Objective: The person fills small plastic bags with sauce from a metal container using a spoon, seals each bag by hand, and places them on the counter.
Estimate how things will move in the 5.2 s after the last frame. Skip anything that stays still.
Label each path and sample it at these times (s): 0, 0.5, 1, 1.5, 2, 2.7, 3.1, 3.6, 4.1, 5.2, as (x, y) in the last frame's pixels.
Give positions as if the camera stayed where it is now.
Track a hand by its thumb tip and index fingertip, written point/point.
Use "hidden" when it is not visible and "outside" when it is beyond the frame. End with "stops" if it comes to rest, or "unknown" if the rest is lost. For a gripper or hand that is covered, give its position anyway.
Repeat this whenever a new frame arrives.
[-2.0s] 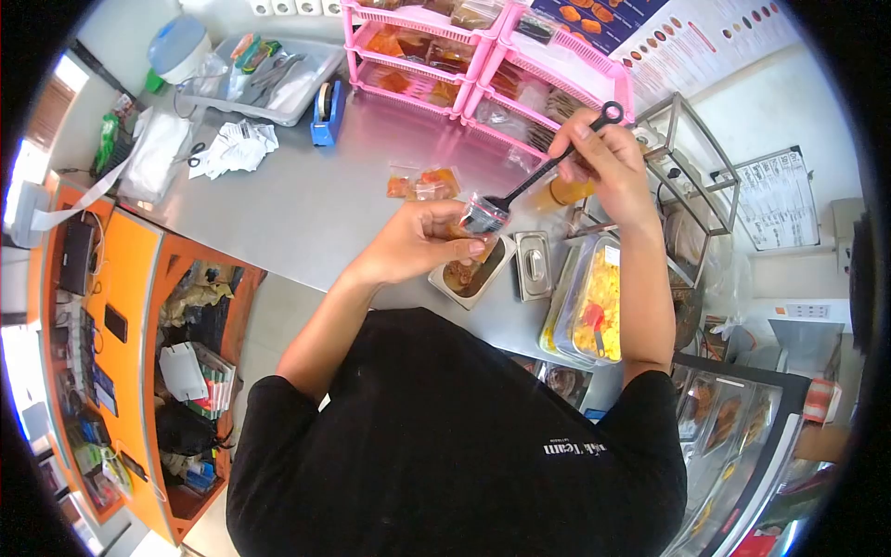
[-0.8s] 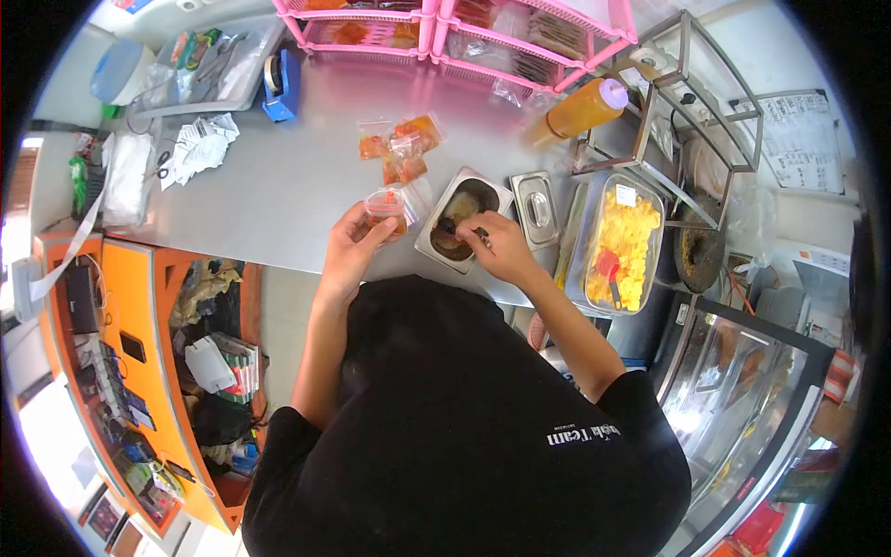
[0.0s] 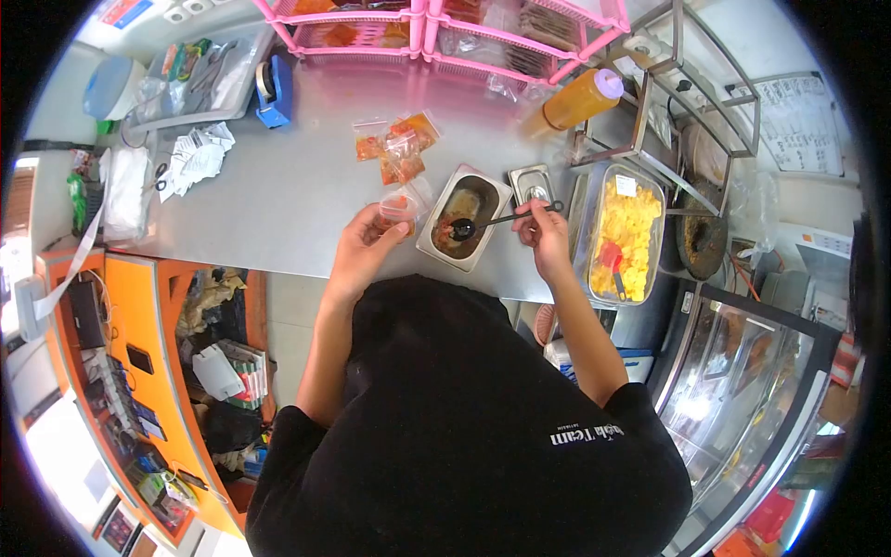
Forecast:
black long-handled spoon: (503, 219) (549, 202) (498, 249) (512, 214) (483, 206) (461, 202) stops
small clear plastic bag: (397, 210) (436, 218) (445, 221) (435, 226) (392, 185) (446, 257) (400, 280) (328, 316) (303, 349) (346, 330)
left hand: (405, 225)/(405, 209) (441, 235)/(446, 208) (449, 243)/(455, 209) (422, 245)/(446, 211) (392, 210)/(390, 166) (428, 258)/(426, 224) (380, 283)/(372, 252) (336, 325)/(300, 303) (322, 352)/(298, 333) (339, 340)/(337, 337)
right hand: (537, 198)/(520, 211) (617, 191)/(589, 197) (515, 286)/(511, 274) (555, 217)/(536, 217) (494, 187)/(495, 188) (486, 229)/(455, 245) (432, 248)/(404, 266) (344, 297)/(343, 310) (304, 332)/(291, 329) (361, 324)/(359, 316)

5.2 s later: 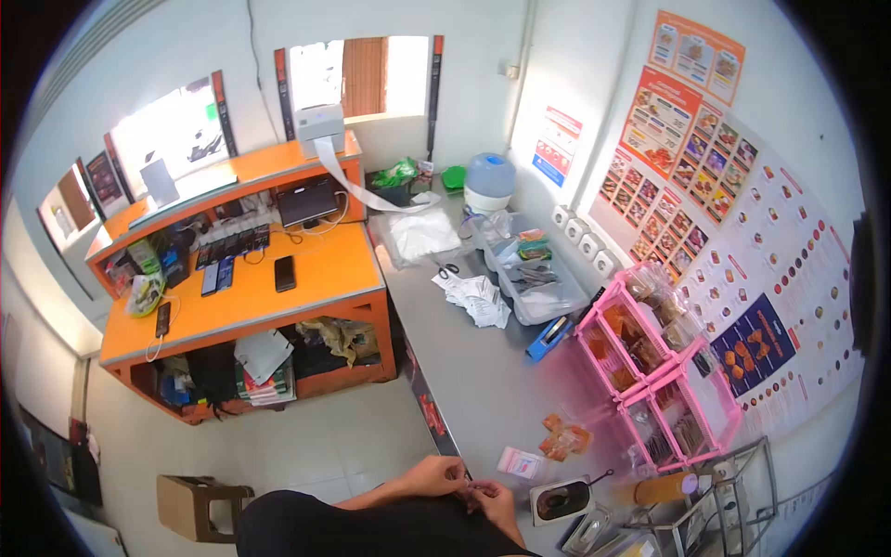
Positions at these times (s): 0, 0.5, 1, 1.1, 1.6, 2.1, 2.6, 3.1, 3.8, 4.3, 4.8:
small clear plastic bag: (464, 482) (467, 484) (481, 480) (484, 477) (509, 431) (550, 450) (575, 444) (585, 449) (580, 448) (562, 438) (552, 430)
left hand: (465, 481)/(461, 478) (478, 481)/(478, 481) (493, 474)/(489, 470) (499, 474)/(494, 470) (532, 436)/(535, 430) (574, 438)/(577, 435) (602, 430)/(602, 423) (618, 445)/(622, 438) (592, 435)/(590, 431) (571, 429)/(570, 426) (582, 439)/(587, 431)
right hand: (469, 489)/(470, 485) (492, 480)/(488, 480) (502, 476)/(509, 477) (504, 477)/(511, 478) (517, 452)/(529, 432) (584, 449)/(574, 440) (633, 445)/(634, 437) (626, 450)/(634, 444) (619, 441)/(622, 436) (604, 438)/(605, 434) (629, 453)/(629, 444)

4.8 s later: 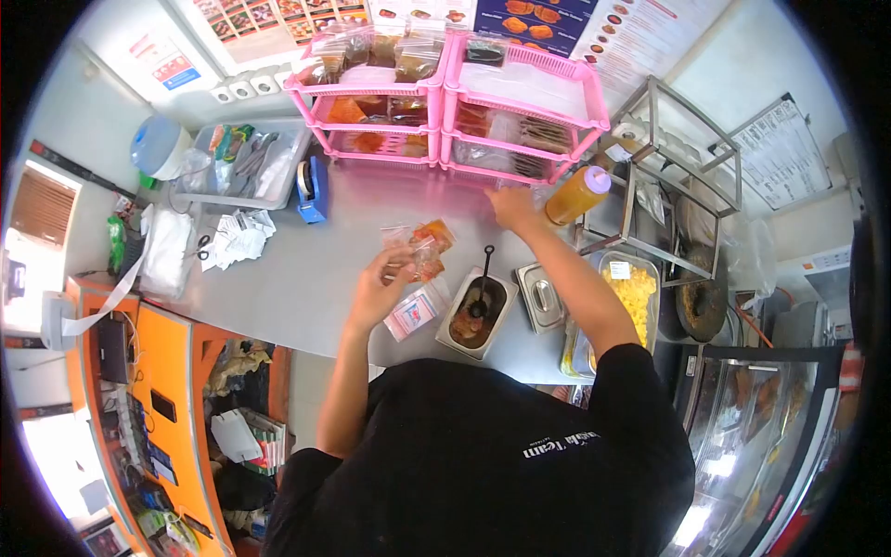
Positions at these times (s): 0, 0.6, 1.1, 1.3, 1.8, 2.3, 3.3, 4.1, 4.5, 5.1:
black long-handled spoon: (483, 283) (483, 283) (483, 283) (483, 283) (483, 283) (494, 307) (500, 325) (496, 325) (491, 326) (483, 327)
small clear plastic bag: (507, 189) (423, 258) (424, 338) (415, 336) (417, 331) (424, 325) (414, 323) stops
left hand: (411, 268)/(410, 252) (411, 269)/(411, 251) (414, 322)/(425, 301) (429, 359)/(417, 308) (430, 343)/(422, 334) (442, 338)/(433, 328) (438, 336)/(428, 330) stops
right hand: (497, 203)/(488, 193) (434, 263)/(430, 257) (443, 328)/(442, 334) (427, 346)/(428, 342) (484, 255)/(499, 244) (490, 314)/(495, 310) (517, 317)/(508, 321) (507, 315)/(502, 321) (496, 320)/(496, 324) (483, 328)/(486, 324)

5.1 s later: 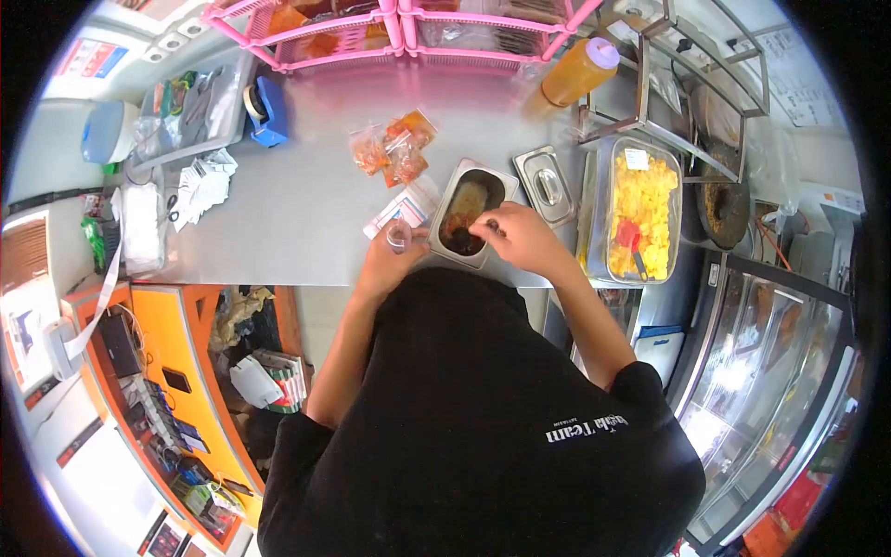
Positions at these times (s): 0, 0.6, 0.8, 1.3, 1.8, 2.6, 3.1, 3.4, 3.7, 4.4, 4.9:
black long-handled spoon: (476, 233) (484, 198) (469, 210) (464, 216) (475, 213) (484, 251) (483, 263) (491, 254) (499, 240) (509, 231) (529, 222)
small clear plastic bag: (400, 235) (400, 234) (403, 234) (413, 232) (421, 228) (434, 227) (429, 225) (429, 231) (425, 228) (402, 220) (400, 229)
metal sauce container: (471, 213) (471, 213) (471, 213) (471, 213) (471, 213) (485, 229) (489, 226) (491, 226) (492, 224) (469, 215) (469, 215)
left hand: (425, 247)/(409, 244) (424, 245)/(411, 239) (424, 245)/(410, 241) (423, 245)/(415, 232) (428, 244)/(431, 222) (445, 246)/(455, 227) (445, 237)/(454, 219) (449, 241)/(458, 221) (446, 240)/(453, 219) (427, 234)/(432, 213) (414, 240)/(403, 234)
right hand: (477, 233)/(481, 227) (493, 192)/(492, 194) (484, 228)/(486, 222) (481, 233)/(481, 227) (498, 222)/(497, 215) (504, 269)/(496, 259) (492, 268)/(489, 265) (510, 247)/(493, 247) (529, 241)/(510, 238) (553, 238)/(533, 236) (592, 214)/(572, 218)

